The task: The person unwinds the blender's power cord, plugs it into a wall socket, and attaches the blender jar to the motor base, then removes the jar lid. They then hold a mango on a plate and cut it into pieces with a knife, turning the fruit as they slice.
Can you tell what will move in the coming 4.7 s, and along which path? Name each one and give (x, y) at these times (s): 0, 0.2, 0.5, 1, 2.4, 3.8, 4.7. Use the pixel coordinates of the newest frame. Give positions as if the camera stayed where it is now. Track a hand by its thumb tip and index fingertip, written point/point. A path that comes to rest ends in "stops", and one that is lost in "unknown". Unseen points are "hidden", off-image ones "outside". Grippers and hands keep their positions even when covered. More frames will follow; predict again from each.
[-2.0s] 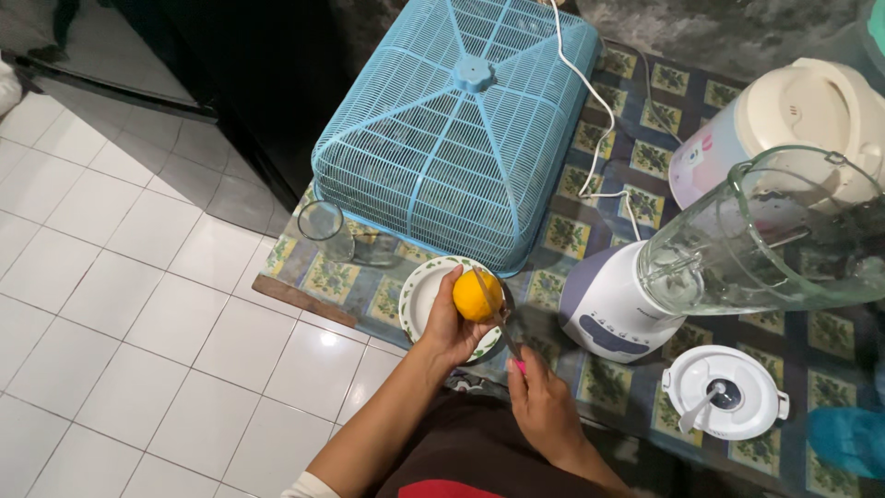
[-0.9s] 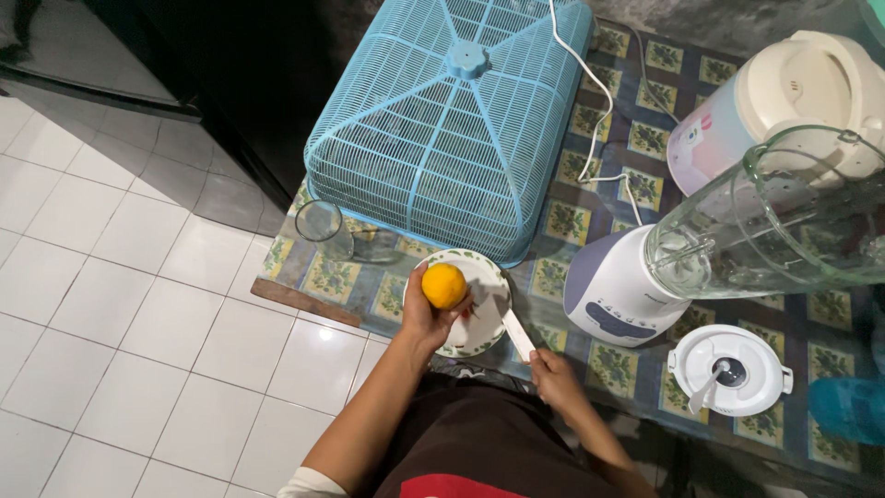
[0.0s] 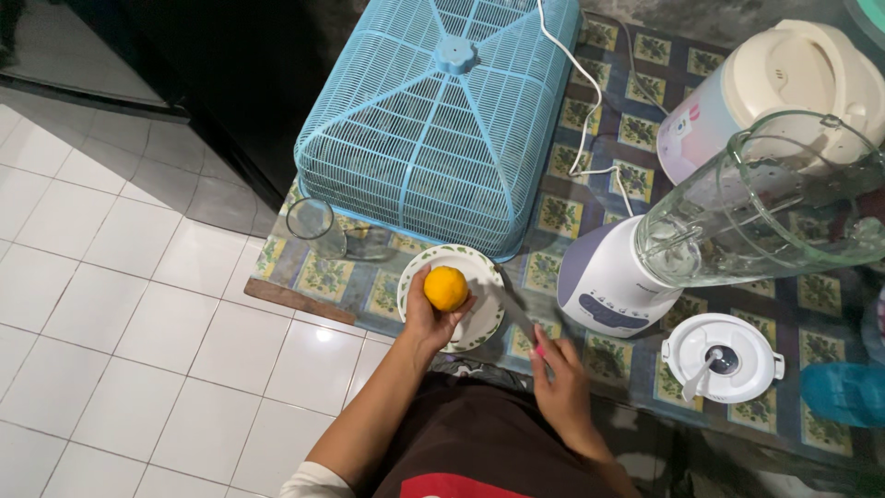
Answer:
peeled yellow mango: (445, 288) (444, 284) (450, 285) (460, 284) (465, 281) (461, 299) (460, 299)
knife with pink handle: (526, 326) (517, 324) (527, 322) (490, 324) (490, 320) stops
left hand: (424, 267)/(450, 270) (424, 264)/(448, 263) (430, 261)/(453, 255) (440, 260)/(463, 253) (448, 255)/(466, 246) (439, 276)/(460, 263) (443, 271)/(465, 258)
right hand: (534, 356)/(540, 332) (532, 352)/(536, 323) (531, 350)/(537, 323) (498, 352)/(504, 332) (496, 353)/(507, 339) (488, 353)/(494, 345) (494, 348)/(501, 342)

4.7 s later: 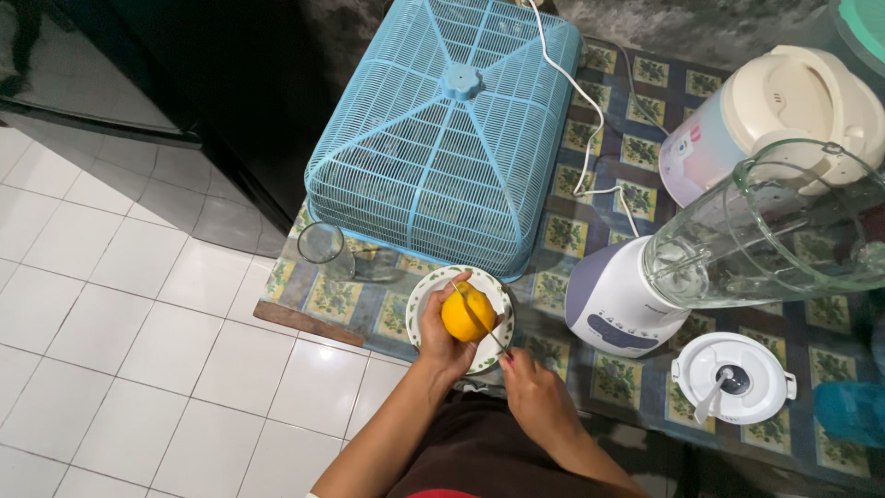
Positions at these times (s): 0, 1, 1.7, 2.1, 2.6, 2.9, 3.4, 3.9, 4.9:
peeled yellow mango: (466, 314) (475, 317) (469, 317) (469, 317) (461, 325) (461, 334) (458, 340) (459, 339) (452, 332)
knife with pink handle: (491, 333) (497, 340) (498, 339) (494, 333) (498, 329) (498, 334) (492, 332) (491, 303) (483, 300)
left hand: (449, 287)/(470, 273) (457, 298)/(482, 271) (458, 308)/(474, 272) (454, 308)/(474, 273) (449, 287)/(483, 281) (476, 330)/(486, 302) (468, 336)/(472, 312) (470, 335)/(472, 318) (437, 295)/(465, 307)
right hand: (501, 363)/(508, 356) (501, 362)/(513, 365) (502, 359)/(515, 360) (502, 355)/(513, 353) (508, 347)/(521, 348) (515, 347)/(525, 350) (514, 343)/(517, 347) (514, 327)/(526, 323) (465, 338)/(471, 314)

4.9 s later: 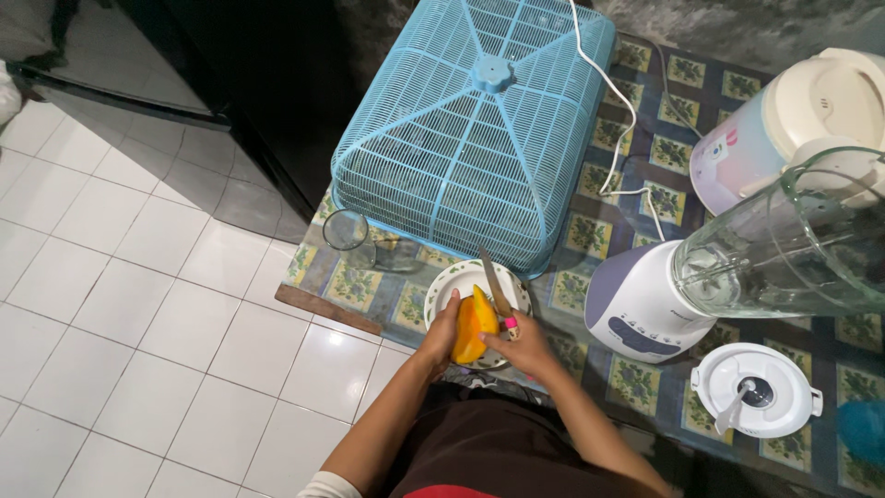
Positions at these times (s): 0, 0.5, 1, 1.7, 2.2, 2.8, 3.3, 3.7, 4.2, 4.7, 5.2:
peeled yellow mango: (467, 329) (464, 330) (451, 314) (465, 300) (474, 296) (476, 295) (476, 296) (477, 300) (471, 300) stops
knife with pink handle: (501, 299) (505, 310) (517, 312) (496, 339) (493, 336) (496, 331) (493, 327) (488, 323) (486, 326) (484, 322) (495, 332)
yellow mango slice: (485, 314) (486, 323) (486, 351) stops
left hand: (454, 292)/(481, 305) (453, 292)/(472, 306) (425, 282)/(443, 269) (452, 269)/(463, 275) (457, 267)/(467, 272) (457, 268)/(473, 273) (456, 270)/(471, 276) (451, 272)/(468, 273) (451, 273)/(466, 277) (449, 277)/(470, 277) (456, 279)/(474, 282)
right hand: (481, 336)/(487, 313) (494, 335)/(499, 338) (507, 342)/(511, 328) (494, 357)/(495, 345) (495, 362)/(499, 364) (498, 359)/(504, 363) (499, 355)/(508, 358) (502, 353)/(511, 348) (500, 354)/(510, 356) stops

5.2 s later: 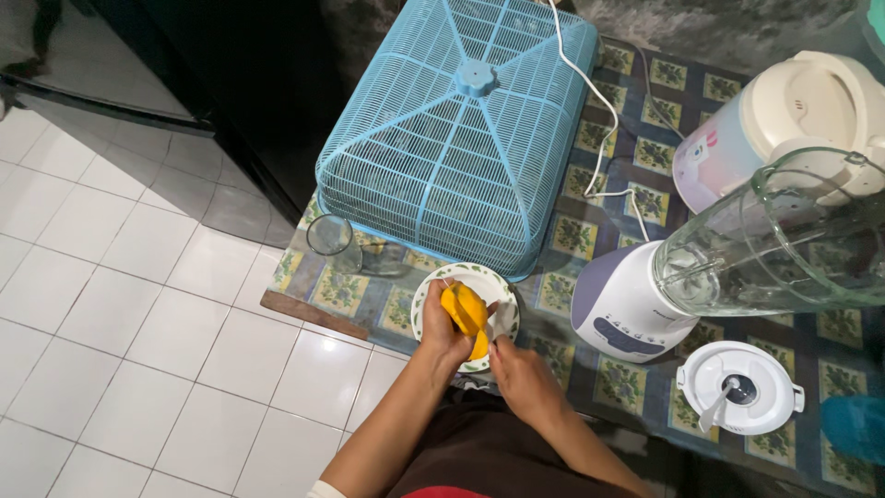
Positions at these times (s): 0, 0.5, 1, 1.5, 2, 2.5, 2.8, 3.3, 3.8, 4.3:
peeled yellow mango: (463, 307) (465, 310) (464, 310) (465, 312) (466, 317) (463, 333) (463, 335) (452, 325) (469, 326) (453, 323)
knife with pink handle: (485, 332) (485, 332) (486, 332) (483, 330) (494, 327) (487, 323) (487, 322) (498, 300) (488, 303) (504, 303)
left hand: (447, 280)/(465, 283) (447, 281)/(469, 285) (445, 279)/(468, 281) (442, 285)/(469, 285) (412, 280)/(469, 281) (476, 315)/(479, 311) (474, 321)/(474, 323) (459, 304)/(452, 312) (461, 286)/(460, 313) (433, 278)/(465, 295)
right hand: (489, 352)/(498, 356) (490, 349)/(498, 353) (490, 347)/(497, 350) (488, 343)/(492, 345) (496, 343)/(500, 335) (497, 341)/(509, 329) (499, 339)/(510, 332) (496, 327)/(504, 323) (470, 348)/(480, 308) (503, 329)/(498, 318)

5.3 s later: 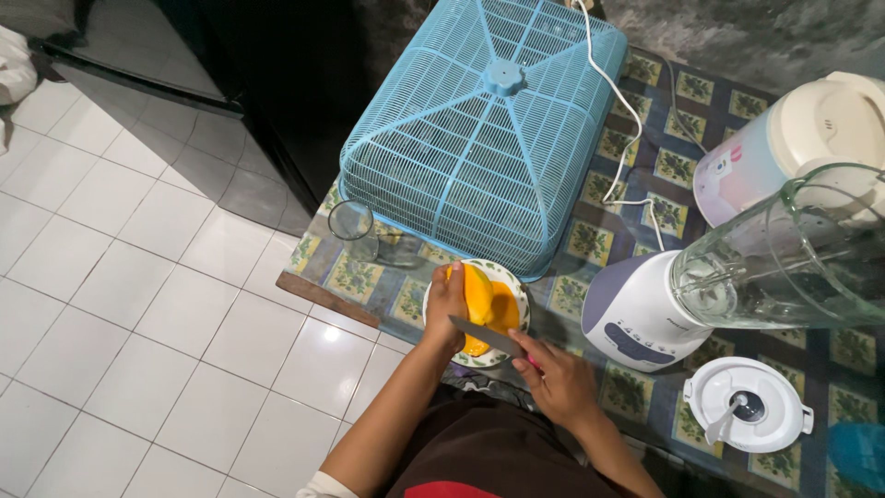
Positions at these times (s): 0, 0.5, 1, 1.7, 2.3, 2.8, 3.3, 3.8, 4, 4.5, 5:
peeled yellow mango: (474, 292) (487, 292) (492, 291) (497, 292) (492, 293) (500, 299) (500, 306) (492, 311) stops
knife with pink handle: (498, 340) (506, 335) (504, 332) (508, 333) (515, 332) (511, 327) (515, 322) (519, 316) (513, 313) (498, 309) (503, 312)
left hand: (455, 264)/(465, 265) (466, 264)/(475, 263) (477, 265)/(487, 264) (488, 267)/(496, 266) (491, 270)/(496, 262) (497, 276)/(507, 265) (496, 280)/(512, 269) (493, 280)/(515, 267) (481, 278)/(510, 267) (506, 318)/(503, 298) (499, 317)/(503, 300)
right hand: (516, 360)/(514, 330) (524, 354)/(523, 326) (522, 352)/(528, 321) (519, 348)/(527, 317) (525, 349)/(532, 315) (523, 346)/(530, 314) (527, 340)/(529, 310) (528, 330)/(527, 305) (524, 326)/(522, 304) stops

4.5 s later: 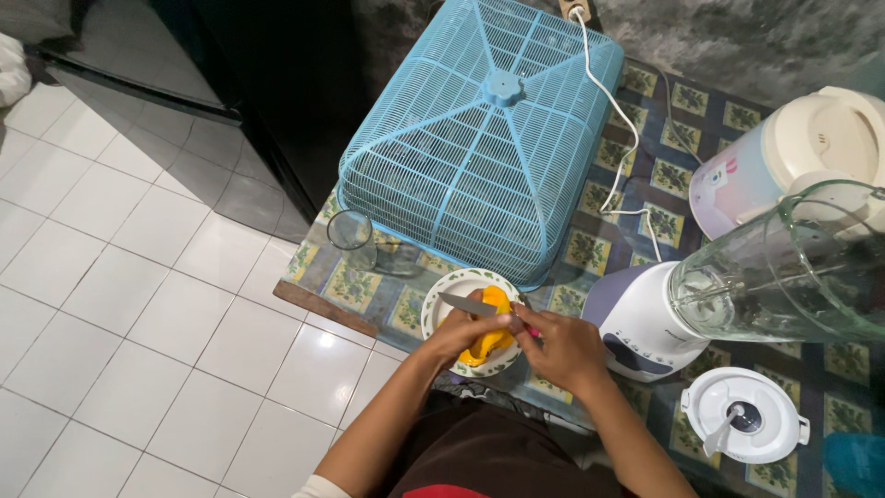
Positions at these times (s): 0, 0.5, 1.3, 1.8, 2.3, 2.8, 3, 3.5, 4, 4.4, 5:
peeled yellow mango: (489, 315) (483, 317) (484, 318) (481, 323) (473, 327) (458, 321) (449, 321) (474, 307) (475, 296) (477, 288) (485, 289)
knife with pink handle: (495, 314) (501, 317) (507, 314) (506, 314) (501, 312) (515, 310) (513, 307) (506, 306) (522, 298) (498, 334) (500, 331)
left hand: (503, 323)/(500, 303) (496, 322)/(500, 305) (500, 330)/(504, 307) (495, 332)/(509, 306) (486, 326)/(494, 314) (476, 304)/(450, 304) (457, 295)/(483, 299) (468, 289)/(490, 267) (472, 281)/(476, 259) (474, 263)/(475, 249) (478, 259)/(482, 258)
right hand: (513, 328)/(512, 307) (518, 332)/(517, 309) (521, 326)/(519, 310) (517, 324)/(515, 313) (506, 319)/(508, 311) (524, 325)/(538, 310) (517, 324)/(528, 314) (477, 332)/(481, 334) (499, 323)/(499, 318) (512, 354)/(517, 345) (514, 351)/(524, 339)

